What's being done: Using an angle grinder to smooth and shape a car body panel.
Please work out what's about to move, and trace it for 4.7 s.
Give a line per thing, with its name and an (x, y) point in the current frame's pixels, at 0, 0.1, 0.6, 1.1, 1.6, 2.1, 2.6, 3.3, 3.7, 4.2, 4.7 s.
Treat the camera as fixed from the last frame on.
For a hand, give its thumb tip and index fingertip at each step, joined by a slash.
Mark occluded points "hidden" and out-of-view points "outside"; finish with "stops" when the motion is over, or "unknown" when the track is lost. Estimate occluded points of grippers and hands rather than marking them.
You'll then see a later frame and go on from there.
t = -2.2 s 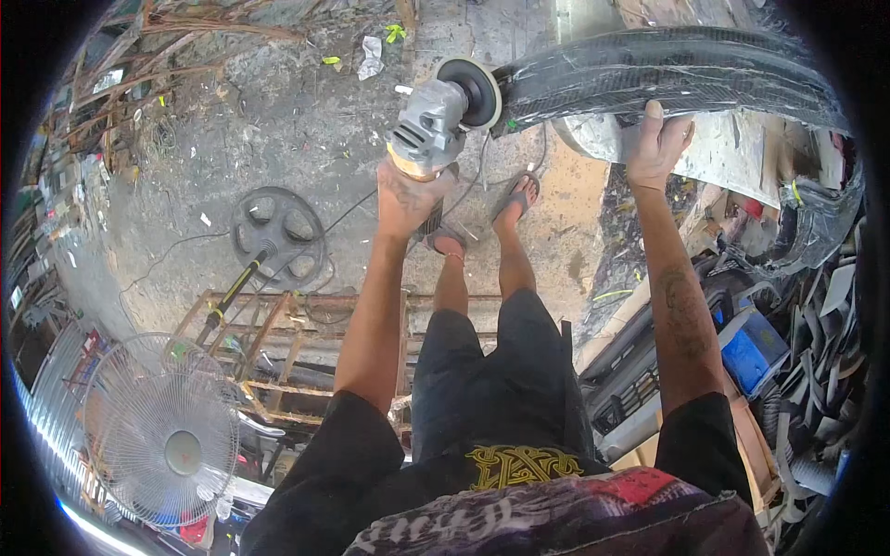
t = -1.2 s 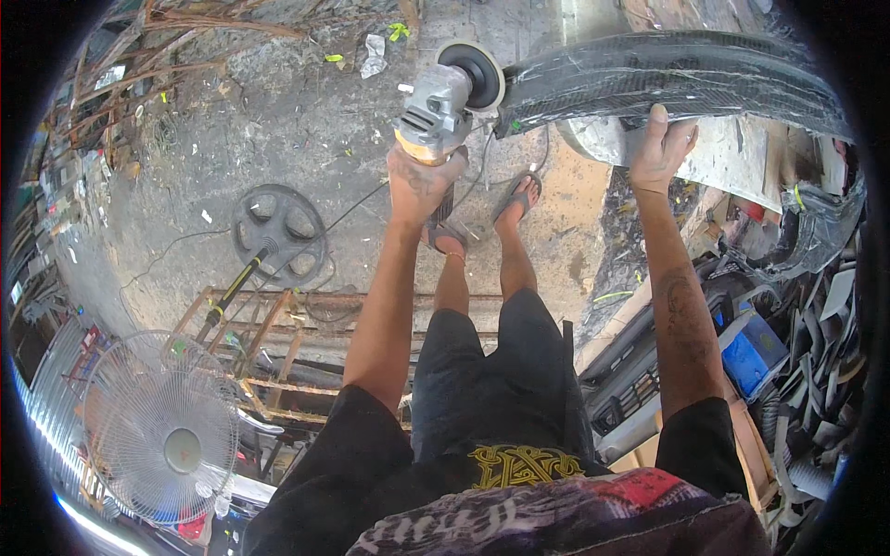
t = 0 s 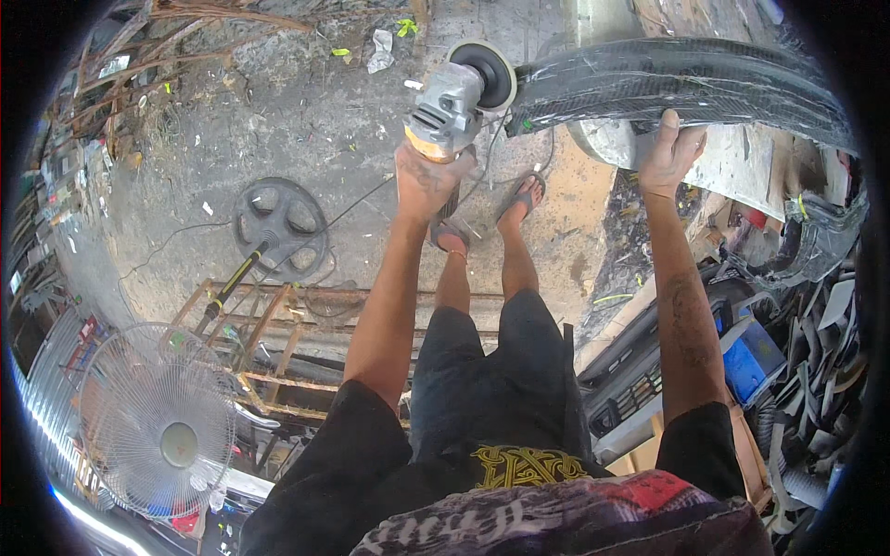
orange and gray angle grinder: (445, 113) (441, 108) (445, 127) (439, 125) (437, 104) (449, 127) (438, 117) (436, 106) (447, 105) (426, 177) (457, 193)
left hand: (472, 156)/(465, 140) (470, 149)/(461, 137) (473, 168)/(464, 151) (467, 163)/(459, 148) (468, 140)/(453, 128) (473, 165)/(464, 151) (464, 155)/(452, 139) (460, 144)/(447, 128) (472, 144)/(457, 121) (462, 214)/(457, 202) (494, 219)/(482, 204)
right hand: (664, 109)/(688, 99) (662, 108)/(686, 98) (663, 107)/(687, 98) (664, 109)/(682, 101) (667, 111)/(689, 101) (669, 110)/(700, 101) (673, 111)/(692, 98) (675, 114)/(693, 98) (678, 117)/(697, 99) (657, 105)/(684, 102) (638, 95)/(666, 94)

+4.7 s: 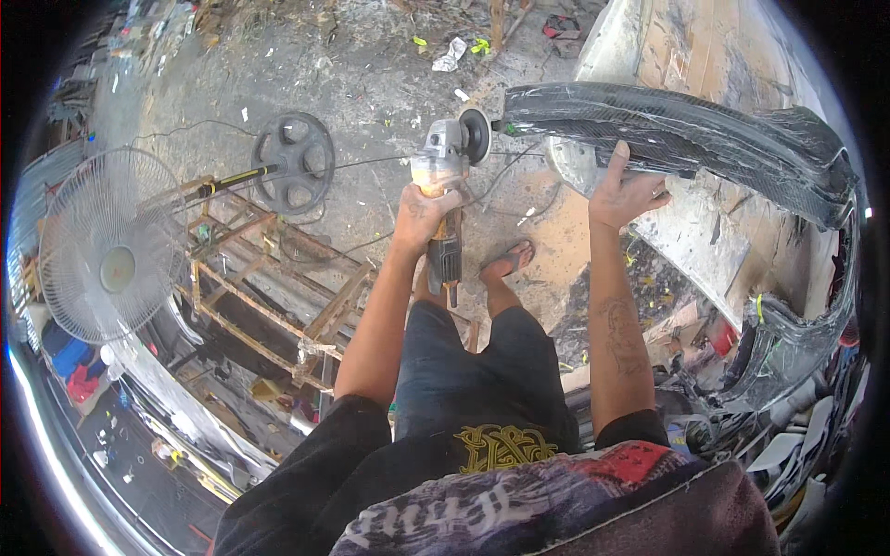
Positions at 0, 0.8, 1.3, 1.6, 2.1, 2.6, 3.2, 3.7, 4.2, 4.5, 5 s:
orange and gray angle grinder: (441, 167) (449, 167) (452, 168) (453, 167) (455, 167) (456, 163) (457, 164) (458, 164) (454, 169) (448, 176) (471, 160)
left hand: (460, 197)/(457, 186) (472, 196)/(472, 184) (470, 199)/(470, 191) (471, 199)/(470, 186) (473, 200)/(470, 193) (474, 197)/(475, 185) (475, 196)/(471, 193) (476, 196)/(471, 193) (476, 200)/(471, 197) (474, 205)/(470, 202) (501, 186)/(493, 174)
right hand: (616, 141)/(651, 159) (621, 140)/(663, 153) (622, 141)/(665, 152) (621, 140)/(665, 154) (622, 140)/(667, 155) (621, 141)/(663, 155) (621, 142)/(665, 153) (623, 141)/(662, 154) (622, 140)/(665, 151) (630, 139)/(668, 150) unknown

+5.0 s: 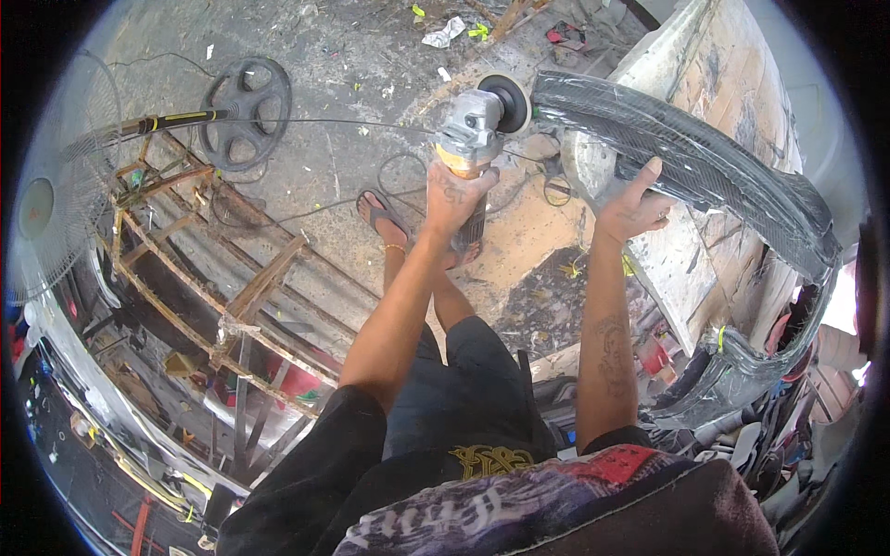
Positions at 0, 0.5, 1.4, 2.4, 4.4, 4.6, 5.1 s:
orange and gray angle grinder: (469, 136) (447, 145) (481, 144) (483, 144) (501, 154) stops
left hand: (498, 171)/(488, 157) (477, 180)/(468, 170) (497, 180)/(486, 168) (497, 182)/(478, 169) (531, 183)/(510, 174) (527, 192)/(508, 179) (531, 194)/(511, 176)

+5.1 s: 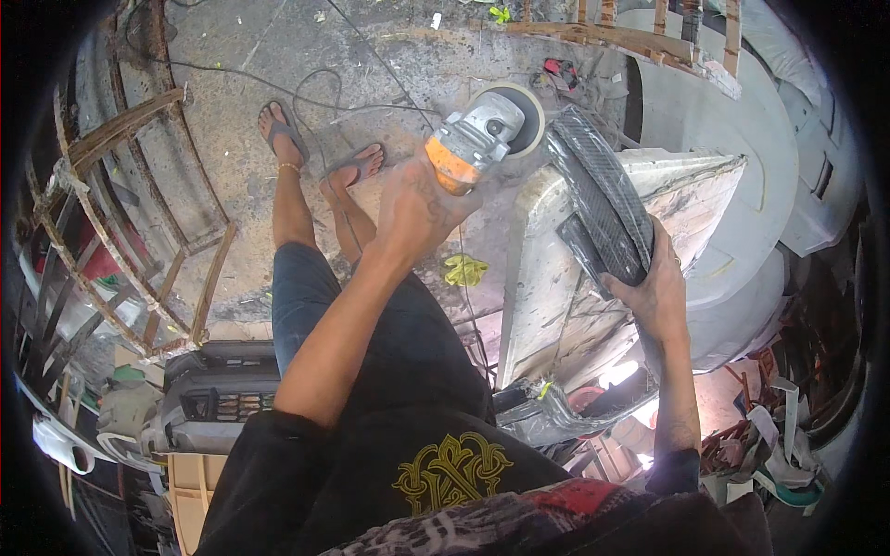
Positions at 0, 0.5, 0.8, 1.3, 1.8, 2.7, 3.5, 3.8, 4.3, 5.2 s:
left hand: (470, 194)/(460, 162) (461, 199)/(452, 164) (482, 199)/(461, 161) (484, 195)/(465, 161) (478, 197)/(462, 157) (462, 197)/(447, 156) (483, 183)/(465, 144) (475, 188)/(460, 150) (463, 200)/(443, 162) (471, 193)/(446, 147)

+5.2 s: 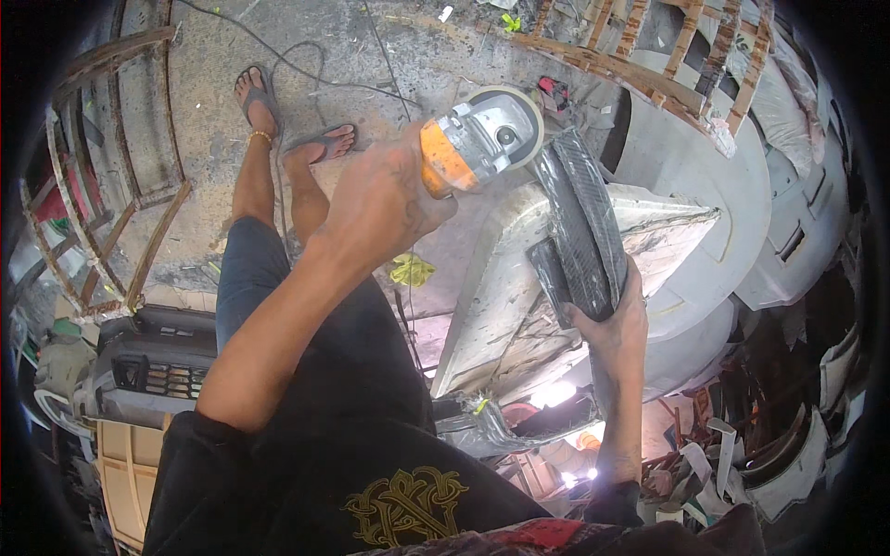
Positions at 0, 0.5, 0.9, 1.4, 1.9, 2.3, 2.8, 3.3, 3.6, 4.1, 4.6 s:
orange and gray angle grinder: (470, 145) (481, 143) (483, 140) (477, 135) (475, 143) (440, 154) (448, 152) (452, 153) (454, 154) (469, 149) (467, 150)
left hand: (447, 196)/(433, 141) (458, 198)/(435, 145) (458, 194)/(435, 141) (459, 185)/(447, 130) (454, 195)/(440, 142) (430, 204)/(424, 153) (441, 203)/(434, 153) (441, 206)/(435, 153) (442, 208)/(430, 161) (451, 201)/(436, 148) (450, 203)/(437, 150)

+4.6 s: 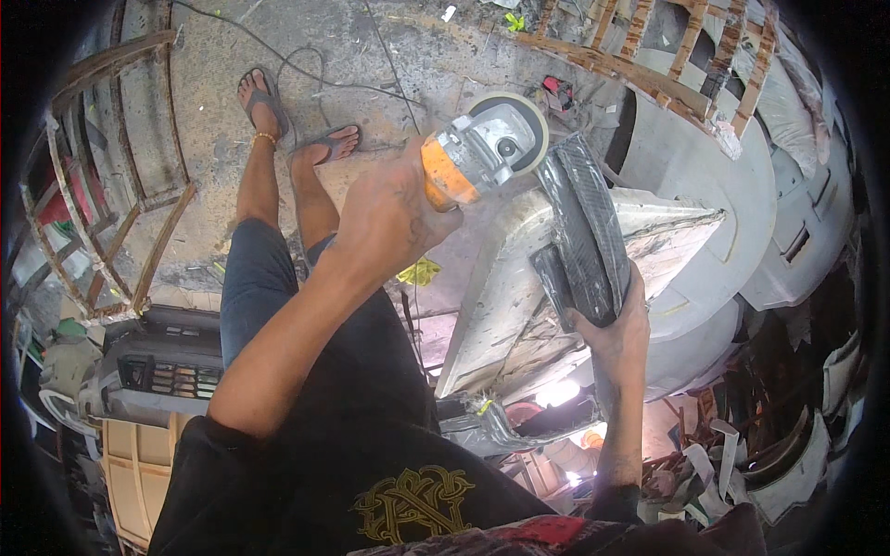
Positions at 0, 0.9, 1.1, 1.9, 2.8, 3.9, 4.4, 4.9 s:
orange and gray angle grinder: (470, 157) (480, 150) (486, 152) (485, 152) (473, 153) (440, 155) (298, 171) (263, 166)
left hand: (453, 210)/(440, 156) (460, 204)/(443, 149) (457, 205)/(453, 163) (460, 207)/(439, 146) (448, 207)/(429, 154) (425, 210)/(420, 171) (314, 215)/(310, 196) (278, 195)/(275, 188)

